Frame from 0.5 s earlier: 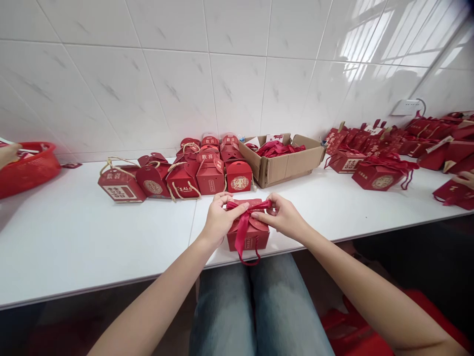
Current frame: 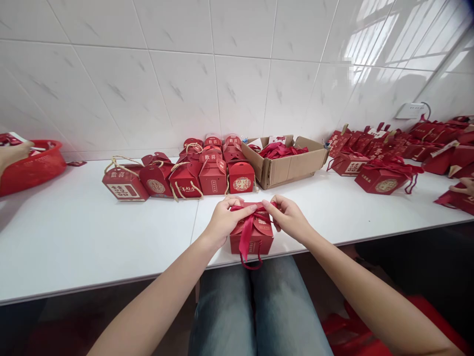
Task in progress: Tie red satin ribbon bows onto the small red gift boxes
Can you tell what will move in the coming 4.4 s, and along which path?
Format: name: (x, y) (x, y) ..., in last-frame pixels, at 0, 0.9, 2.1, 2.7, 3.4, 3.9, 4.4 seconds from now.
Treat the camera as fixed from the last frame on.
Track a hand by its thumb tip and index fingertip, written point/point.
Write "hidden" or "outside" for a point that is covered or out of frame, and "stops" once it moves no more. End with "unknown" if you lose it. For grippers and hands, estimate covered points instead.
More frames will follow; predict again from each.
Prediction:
red gift box with satin ribbon bow: (251, 231) (254, 231) (340, 181) (344, 176) (351, 174) stops
left hand: (256, 206)/(241, 215) (251, 200)/(251, 208) (219, 232)/(215, 221) stops
right hand: (263, 202)/(272, 213) (276, 201)/(276, 206) (326, 205)/(355, 194) (319, 193)/(333, 177) (325, 192)/(328, 193) (306, 221)/(309, 208) (280, 213)/(278, 210)

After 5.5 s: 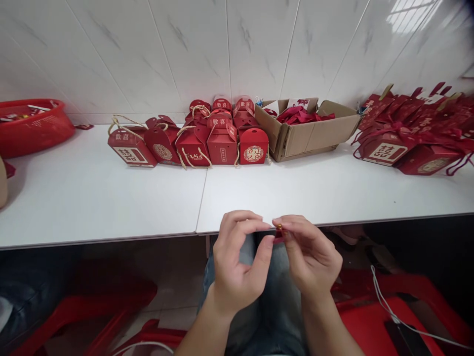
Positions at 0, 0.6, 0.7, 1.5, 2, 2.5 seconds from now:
small red tassel with gold cap: (278, 233) (275, 243) (275, 242) (274, 233) (274, 232) (270, 227)
left hand: (265, 241)/(269, 234) (266, 243)/(270, 241) (267, 239)/(267, 237) (276, 240)/(279, 236) (273, 234)/(276, 235) (267, 228)/(272, 229)
right hand: (284, 235)/(282, 227) (279, 245)/(286, 234) (278, 243)/(286, 232) (278, 236)/(286, 237) (280, 235)/(287, 230) (279, 233)/(281, 220)

